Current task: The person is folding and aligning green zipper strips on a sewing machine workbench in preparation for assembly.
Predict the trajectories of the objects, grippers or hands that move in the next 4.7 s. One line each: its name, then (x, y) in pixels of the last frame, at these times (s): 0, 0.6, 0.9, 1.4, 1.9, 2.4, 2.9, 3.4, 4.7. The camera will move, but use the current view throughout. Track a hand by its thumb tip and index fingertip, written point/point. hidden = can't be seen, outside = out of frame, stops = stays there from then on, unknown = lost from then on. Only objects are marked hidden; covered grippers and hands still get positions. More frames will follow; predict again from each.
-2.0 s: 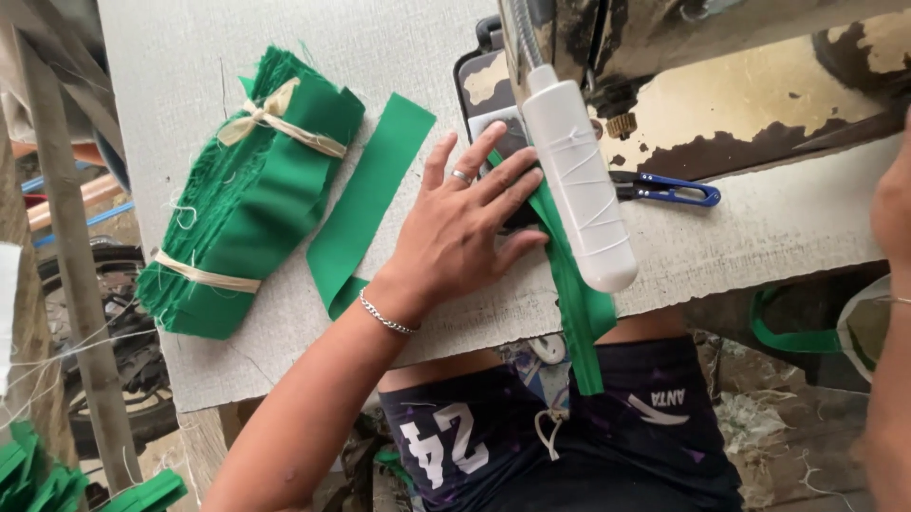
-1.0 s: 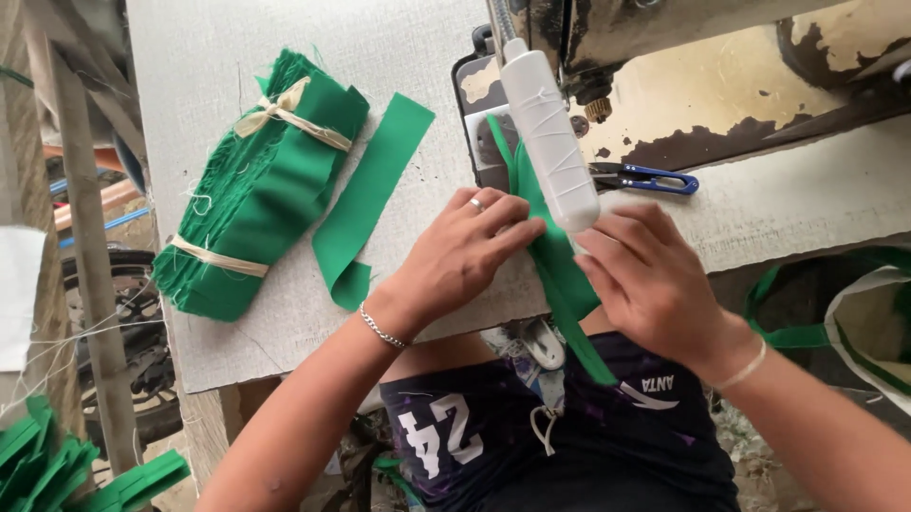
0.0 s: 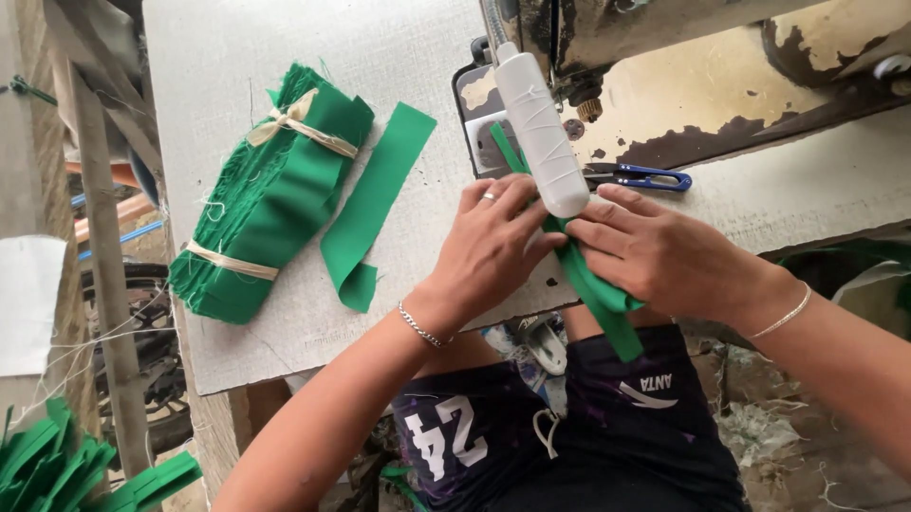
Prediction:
green zipper with fabric strip attached: (572, 256) (572, 255) (566, 246) (573, 249) (577, 255) (583, 256) (574, 236) (572, 216) (548, 215)
left hand: (564, 238)/(551, 212) (521, 181)/(539, 171) (549, 220)/(550, 210) (547, 261)/(544, 193) (544, 246)/(546, 188) (541, 246)/(539, 190) (540, 242)/(534, 186) (544, 254)/(535, 188) (544, 290)/(560, 272)
right hand: (590, 255)/(582, 253) (549, 217)/(542, 177) (557, 221)/(564, 227) (580, 235)/(575, 232) (585, 234)/(578, 233) (586, 229)/(580, 226) (560, 206)/(572, 215) (559, 218)/(569, 220) (573, 268)/(571, 266)

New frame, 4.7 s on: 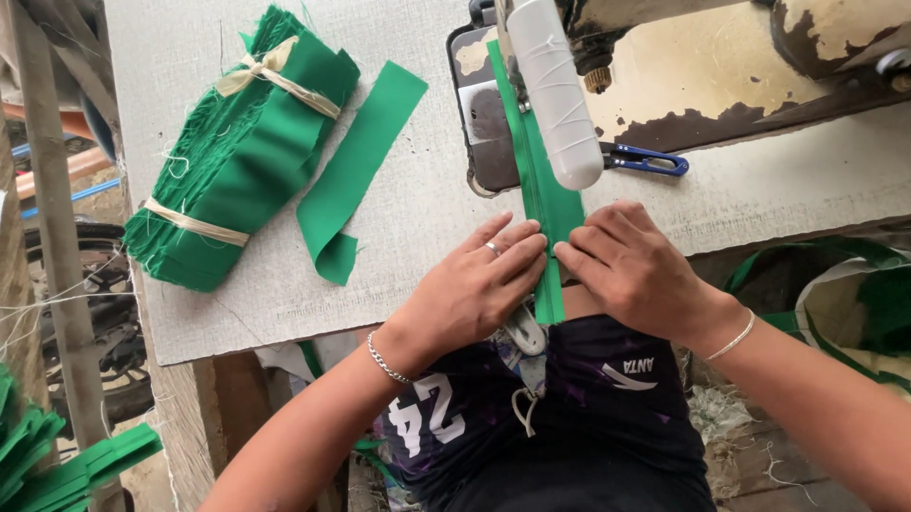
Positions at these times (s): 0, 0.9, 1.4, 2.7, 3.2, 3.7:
green zipper with fabric strip attached: (541, 196) (534, 184) (532, 163) (527, 121) (520, 99) (517, 90)
left hand: (532, 274)/(549, 256) (545, 243)/(544, 198) (527, 203)/(532, 157) (531, 214)/(530, 171) (535, 210)/(535, 154) (531, 203)/(534, 151)
right hand: (563, 252)/(560, 251) (540, 292)/(544, 254) (530, 242)/(546, 201) (533, 210)/(538, 162) (534, 198)/(537, 144) (535, 192)/(537, 131)

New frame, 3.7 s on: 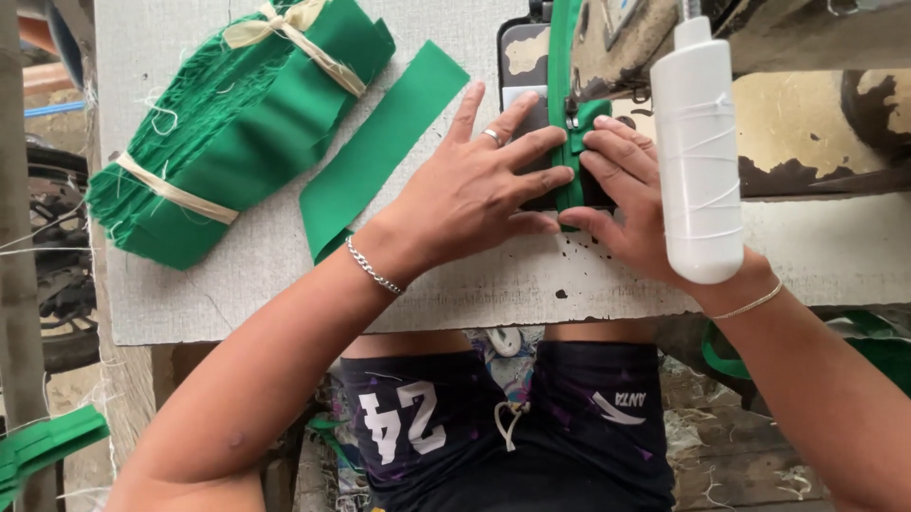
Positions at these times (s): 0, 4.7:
green zipper with fabric strip attached: (567, 102) (514, 340)
left hand: (558, 228)/(571, 172) (456, 422)/(464, 426)

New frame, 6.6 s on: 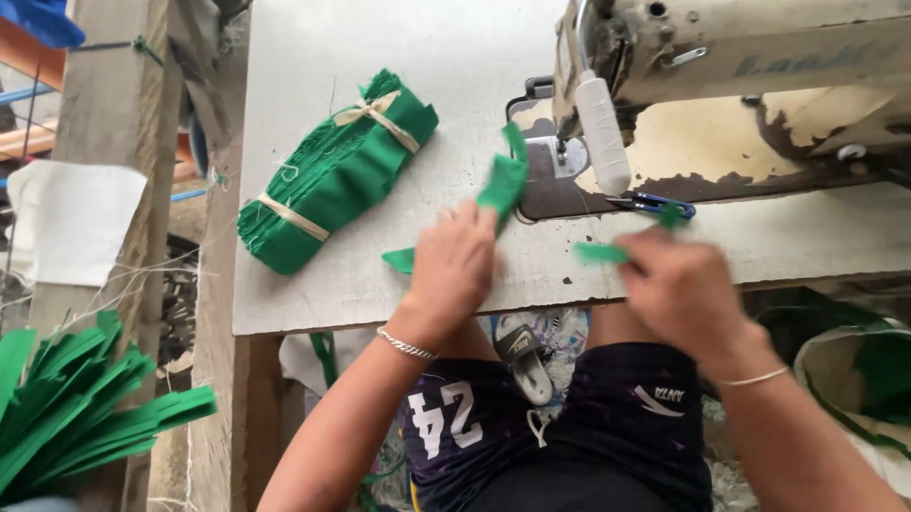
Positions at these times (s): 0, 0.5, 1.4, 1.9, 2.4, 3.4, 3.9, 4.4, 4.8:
green zipper with fabric strip attached: (491, 199) (485, 238) (524, 270) (524, 264) (556, 248) (515, 267) (515, 265) (518, 266) (529, 265)
green fabric strip: (633, 247) (561, 268) (552, 270) (543, 267) (574, 268) (554, 268) stops
left hand: (479, 243)/(484, 222) (434, 322)/(447, 299) (527, 243)/(535, 234) (523, 218)/(527, 203) (541, 269)/(551, 271) (523, 228)/(536, 190) (526, 230)/(524, 210) (538, 231)/(536, 223) (541, 244)/(534, 219)
right hand: (624, 262)/(622, 248) (545, 280)/(528, 275) (547, 254)/(546, 244) (533, 251)/(528, 243) (551, 212)/(538, 206) (532, 268)/(531, 250) (549, 255)/(540, 251) (562, 255)/(548, 257) (562, 257)/(547, 257)

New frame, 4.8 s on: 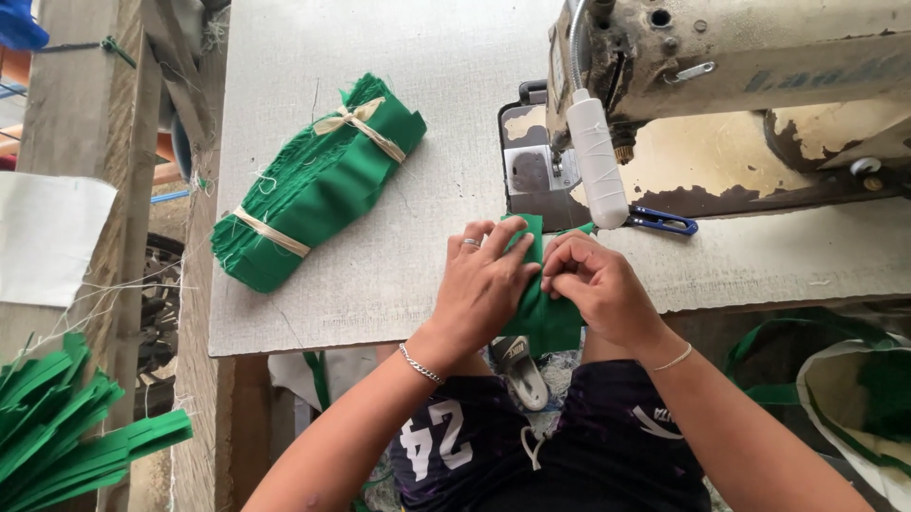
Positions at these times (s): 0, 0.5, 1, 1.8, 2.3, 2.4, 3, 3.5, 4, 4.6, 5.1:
green zipper with fabric strip attached: (524, 287) (522, 288) (521, 287) (522, 281) (522, 264) (515, 267) (529, 271) (525, 274) (514, 286) (470, 202) (508, 273)
green fabric strip: (555, 296) (553, 297) (552, 296) (562, 292) (562, 287) (564, 286) (562, 285) (563, 282) (546, 255) (515, 213) (540, 277)
left hand: (537, 265)/(529, 237) (539, 256)/(529, 222) (540, 256)/(534, 227) (540, 249)/(536, 227) (540, 263)/(536, 213) (531, 267)/(530, 236) (555, 273)/(554, 231) (558, 289)/(545, 241) (510, 288)/(529, 275) (518, 274)/(530, 246) (526, 354)/(532, 328)
right hand: (559, 279)/(543, 280) (558, 280)/(542, 281) (555, 280)/(540, 282) (594, 191)/(581, 179) (555, 271)/(553, 241) (553, 275)/(554, 241) (564, 268)/(565, 244) (572, 257)/(556, 238) (571, 254)/(565, 243) (524, 331)/(529, 279) (542, 224)/(549, 194)

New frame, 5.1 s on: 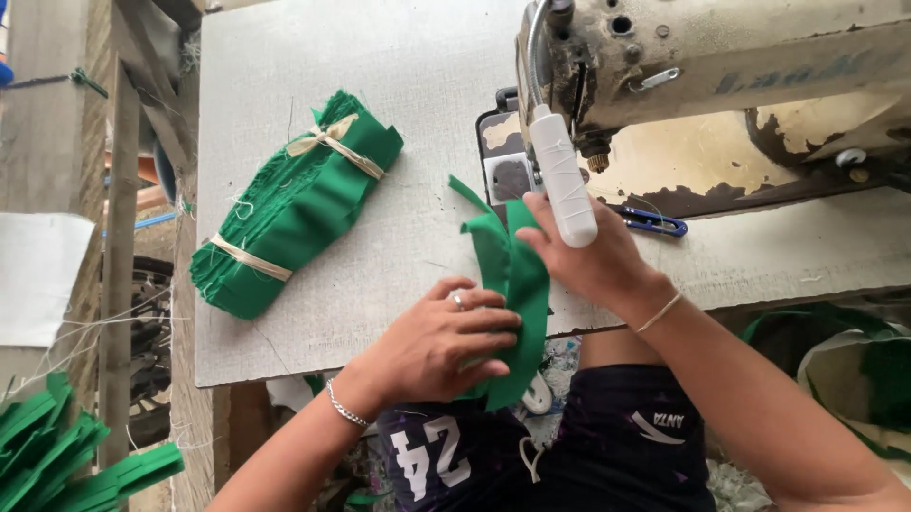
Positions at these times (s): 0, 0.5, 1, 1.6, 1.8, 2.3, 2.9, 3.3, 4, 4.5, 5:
green zipper with fabric strip attached: (492, 284) (481, 283) (465, 293) (462, 291) (462, 291) (462, 291) (466, 289) (462, 274) (462, 274) (472, 275) (475, 275)
green fabric strip: (530, 284) (526, 300) (508, 284) (502, 293) (503, 296) (505, 291) (513, 284) (494, 297) (467, 383) (471, 312) (473, 311)
left hand: (515, 368)/(520, 340) (486, 284)/(486, 252) (485, 257)/(479, 217) (486, 261)/(484, 239) (484, 251)/(482, 243) (483, 236)/(481, 237) (482, 247)/(475, 218) (507, 297)/(491, 245) (477, 344)/(485, 336) (471, 232)/(473, 226) (473, 232)/(472, 224)
right hand: (527, 230)/(533, 199) (523, 255)/(541, 248) (484, 254)/(488, 213) (500, 252)/(492, 238) (506, 246)/(498, 234) (493, 237)/(488, 229) (500, 215)/(496, 214) (502, 256)/(493, 245) (502, 341)/(499, 350) (490, 216)/(496, 224) (488, 214)/(489, 206)

